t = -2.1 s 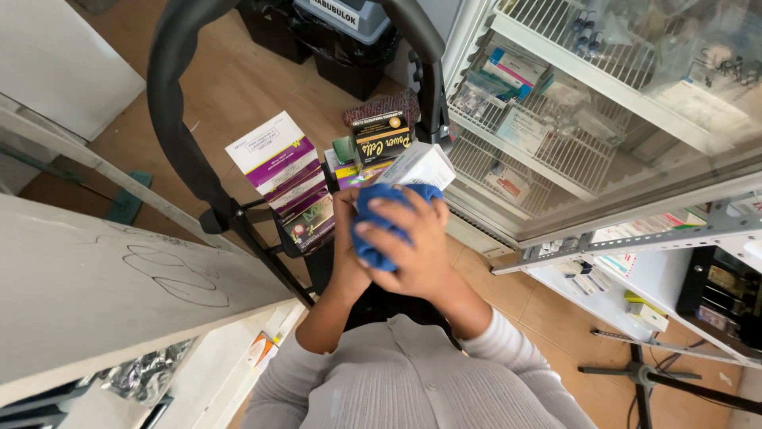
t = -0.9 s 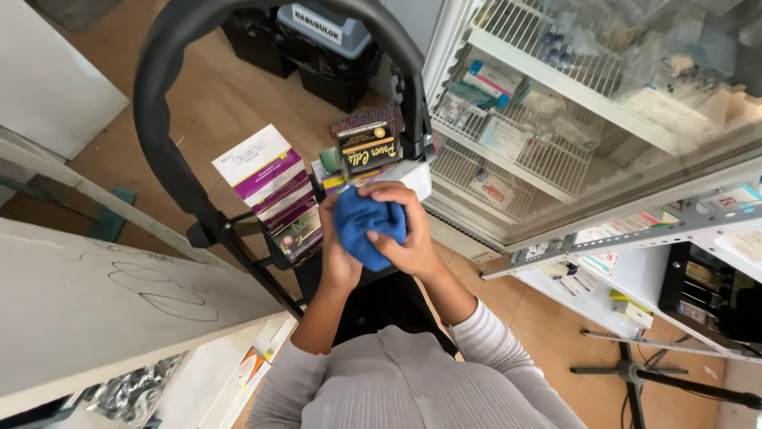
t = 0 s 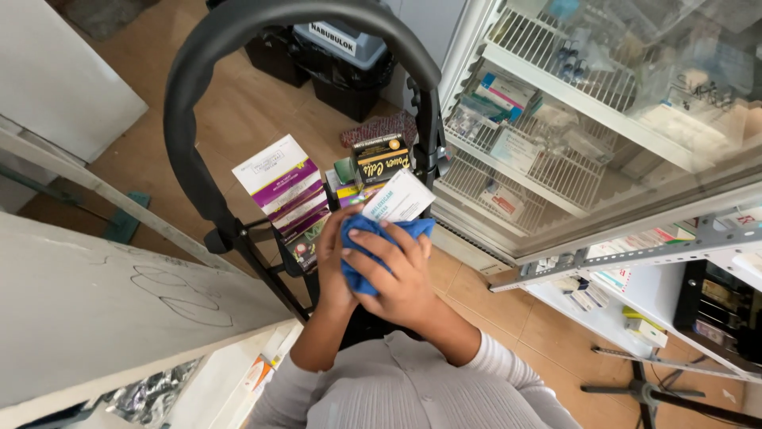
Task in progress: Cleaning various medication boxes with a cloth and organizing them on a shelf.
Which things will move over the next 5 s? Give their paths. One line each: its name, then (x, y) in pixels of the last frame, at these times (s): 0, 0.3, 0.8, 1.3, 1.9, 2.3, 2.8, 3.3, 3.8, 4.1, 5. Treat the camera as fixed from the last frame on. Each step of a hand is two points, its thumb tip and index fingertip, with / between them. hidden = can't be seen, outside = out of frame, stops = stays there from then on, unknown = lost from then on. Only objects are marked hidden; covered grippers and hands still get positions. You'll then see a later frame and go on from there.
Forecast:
blue cloth: (375, 248) (457, 207) (429, 256) (431, 247) (446, 222) (438, 247) (398, 266) (461, 218) (431, 269) (481, 228) (439, 246)
white medicine box with teal print: (394, 205) (386, 235) (377, 241) (394, 248) (395, 263) (393, 243) (365, 225) (391, 250) (393, 221) (379, 216) (379, 220)
left hand: (347, 224)/(359, 212) (353, 238)/(362, 226) (332, 225)/(355, 220) (363, 236)/(387, 221) (384, 261)/(403, 241) (358, 227)/(382, 193) (346, 229)/(350, 177) (377, 240)/(385, 196) (363, 221)/(375, 191) (345, 216)/(344, 181) (374, 218)/(354, 180)
right hand: (358, 274)/(350, 250) (455, 214)/(462, 195) (417, 267)/(442, 239) (418, 255)/(443, 233) (439, 242)/(456, 226) (431, 270)/(448, 230) (372, 305)/(391, 269) (445, 230)/(467, 215) (397, 272)/(407, 290) (453, 240)/(470, 252) (423, 261)/(439, 248)

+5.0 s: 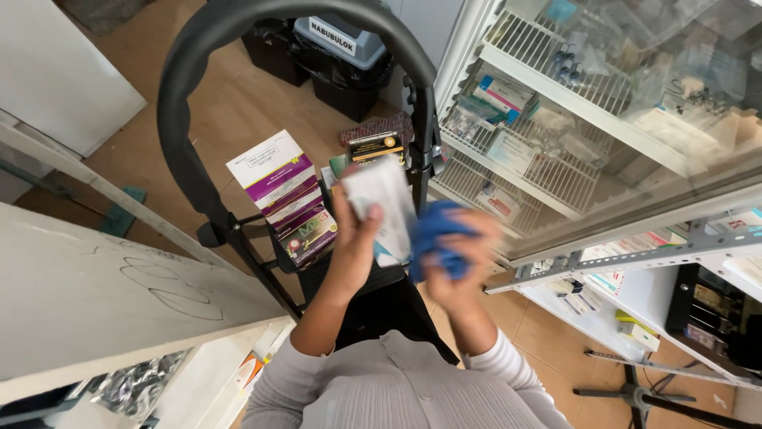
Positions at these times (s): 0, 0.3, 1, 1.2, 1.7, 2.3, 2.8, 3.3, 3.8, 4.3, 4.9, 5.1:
blue cloth: (441, 238) (444, 219) (436, 225) (455, 200) (430, 246) (446, 236) (432, 243) (423, 242) (427, 246) (410, 271) (397, 275) (385, 275)
white medicine box with teal print: (381, 211) (404, 246) (397, 253) (403, 261) (393, 228) (388, 249) (374, 253) (371, 253) (375, 236) (401, 217) (390, 232) (390, 232)
left hand: (377, 209)/(358, 170) (417, 247)/(409, 199) (389, 236)/(400, 216) (405, 269)/(408, 234) (394, 229)/(387, 203) (377, 248)/(389, 217) (363, 250)/(378, 214) (362, 247)/(373, 216) (374, 231)/(372, 201) (398, 226)/(398, 203) (380, 264)/(373, 240) (394, 291)/(368, 245)
right hand: (424, 253)/(441, 240) (427, 231)/(441, 218) (430, 235)/(451, 218) (459, 204)/(475, 189) (430, 232)/(441, 232) (438, 227)/(439, 212) (417, 253)/(410, 236) (403, 254)/(397, 232) (416, 245)/(419, 212) (399, 268)/(401, 246) (386, 275)/(386, 258) (390, 274)/(386, 251)

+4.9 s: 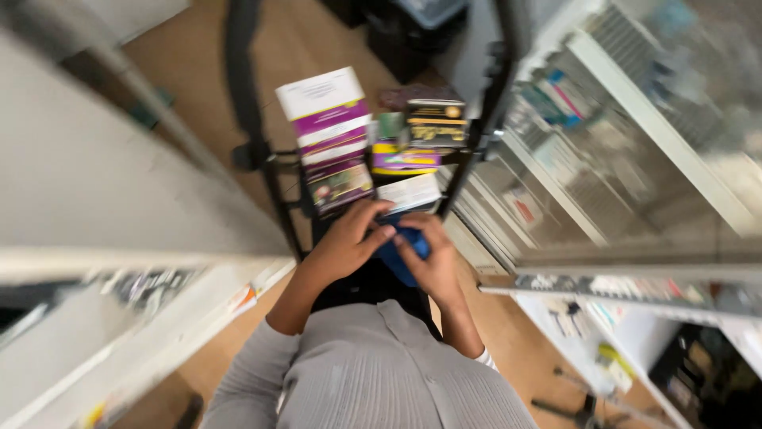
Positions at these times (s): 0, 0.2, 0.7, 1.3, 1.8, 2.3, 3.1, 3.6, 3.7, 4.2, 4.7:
blue cloth: (405, 248) (395, 244) (340, 274) (335, 283) (339, 270) (330, 271) (394, 265) (404, 288) (397, 299) (437, 257) (463, 259)
red and gold vitamin box: hidden hidden hidden hidden hidden hidden (332, 278) (437, 254) (448, 263) (383, 273) (396, 258)
left hand: (391, 232)/(390, 206) (400, 263)/(386, 209) (338, 288)/(328, 250) (197, 277)/(170, 268) (183, 275)/(162, 268) (176, 283)/(160, 278) (332, 298)/(310, 276) (405, 301)/(396, 262) (409, 302)/(409, 271) (398, 297)/(379, 247) (402, 284)/(385, 234)
right hand: (394, 245)/(398, 228) (401, 245)/(404, 220) (366, 259)/(337, 243) (350, 284)/(343, 244) (350, 271)/(348, 234) (338, 270)/(336, 238) (388, 280)/(401, 261) (397, 290)/(409, 281) (374, 317)/(387, 303) (431, 264)/(437, 261) (432, 279)/(448, 267)

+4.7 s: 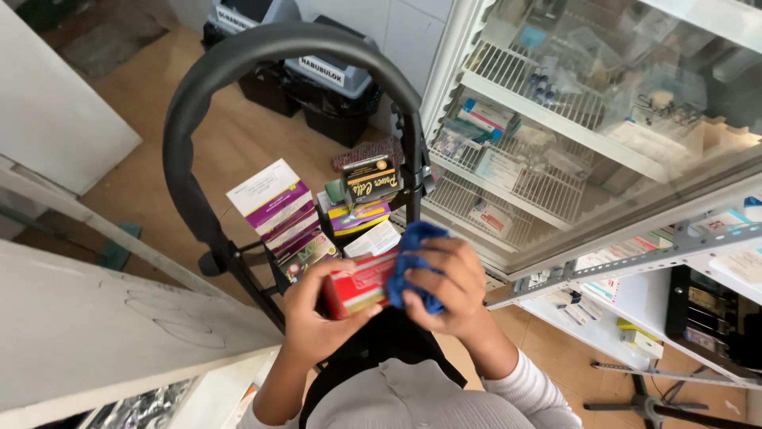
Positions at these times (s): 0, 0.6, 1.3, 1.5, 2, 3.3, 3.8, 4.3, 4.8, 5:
blue cloth: (416, 265) (415, 235) (444, 218) (432, 231) (447, 227) (457, 243) (469, 247) (472, 260) (424, 264) (448, 230)
red and gold vitamin box: (363, 284) (365, 246) (375, 249) (364, 247) (387, 263) (395, 260) (393, 257) (415, 243) (388, 234) (385, 239)
left hand: (376, 304)/(347, 266) (352, 271)/(324, 241) (340, 254)/(334, 226) (323, 244)/(324, 217) (347, 242)/(362, 217) (384, 320)/(376, 248) (314, 242)/(369, 212) (362, 266)/(379, 218) (343, 261)/(354, 224) (363, 276)/(342, 231)
right hand: (397, 291)/(404, 275) (383, 272)/(378, 269) (441, 235)/(447, 208) (405, 257)/(428, 224) (463, 248)/(464, 218) (426, 278)/(442, 257) (480, 259)/(463, 226) (448, 290)/(479, 269) (414, 289)/(417, 279) (442, 248)/(448, 230)

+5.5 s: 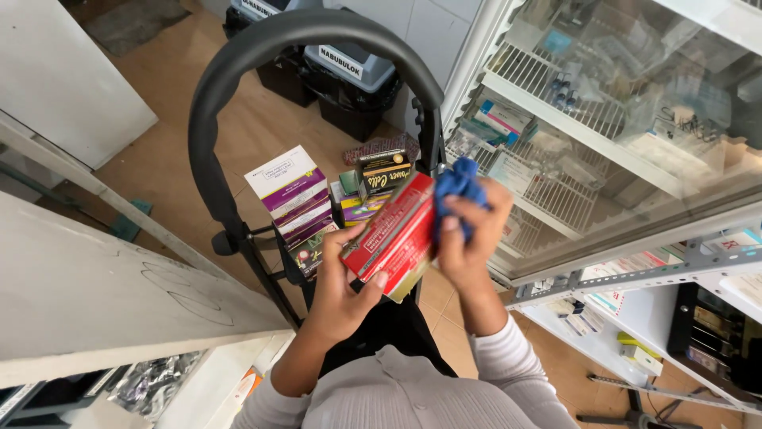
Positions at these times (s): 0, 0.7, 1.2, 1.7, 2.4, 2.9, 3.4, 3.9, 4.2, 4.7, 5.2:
blue cloth: (457, 197) (464, 209) (454, 252) (432, 240) (477, 249) (424, 298) (456, 247) (381, 290) (391, 276) (396, 277) (410, 253)
red and gold vitamin box: (393, 237) (401, 254) (372, 240) (398, 199) (415, 233) (413, 231) (380, 326) (201, 376) hidden hidden hidden
left hand: (383, 273)/(360, 228) (368, 279)/(356, 241) (312, 223)/(322, 201) (380, 238)/(354, 198) (395, 267)/(370, 224) (370, 273)/(388, 225) (375, 368)/(355, 315) (198, 395)/(167, 390) (176, 345)/(161, 341) (191, 349)/(171, 345) (360, 286)/(340, 255)
right hand: (440, 219)/(443, 208) (472, 221)/(471, 200) (445, 299)/(464, 252) (398, 264)/(428, 250) (470, 266)/(502, 246) (457, 280)/(425, 233) (496, 242)/(458, 212) (398, 296)/(392, 261) (398, 275)/(398, 253) (402, 276)/(394, 271) (403, 239)/(405, 202)

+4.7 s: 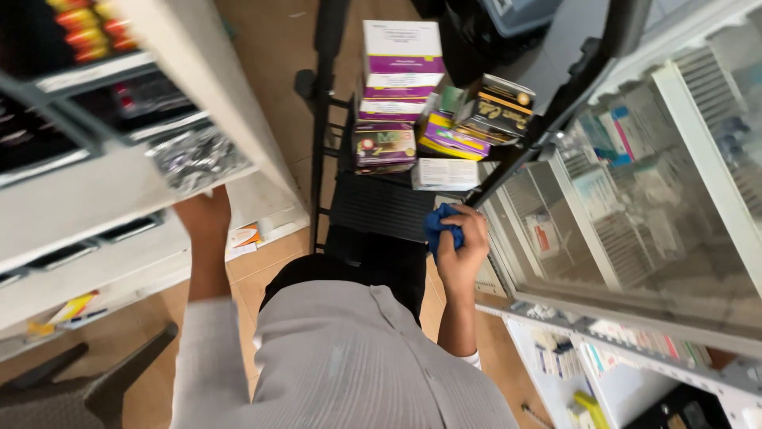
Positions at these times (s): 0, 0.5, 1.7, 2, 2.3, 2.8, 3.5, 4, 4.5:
blue cloth: (444, 228) (464, 216) (369, 299) (311, 318) (302, 310) (298, 306) (300, 310) stops
white medicine box with teal print: (445, 174) (445, 174) (318, 272) (165, 271) (150, 229) (199, 215) (174, 226) hidden hidden
left hand: (219, 178)/(205, 163) (402, 216)/(400, 178) (317, 275)/(288, 246) (200, 258)/(150, 245) (184, 217)/(132, 216) (189, 198)/(185, 192) (217, 191)/(183, 187) (195, 185)/(191, 188) (194, 210)/(165, 191)
right hand: (451, 231)/(446, 221) (465, 200)/(493, 165) (366, 289)/(368, 254) (307, 309)/(297, 275) (294, 302)/(285, 273) (289, 296)/(282, 272) (290, 300)/(283, 277) stops

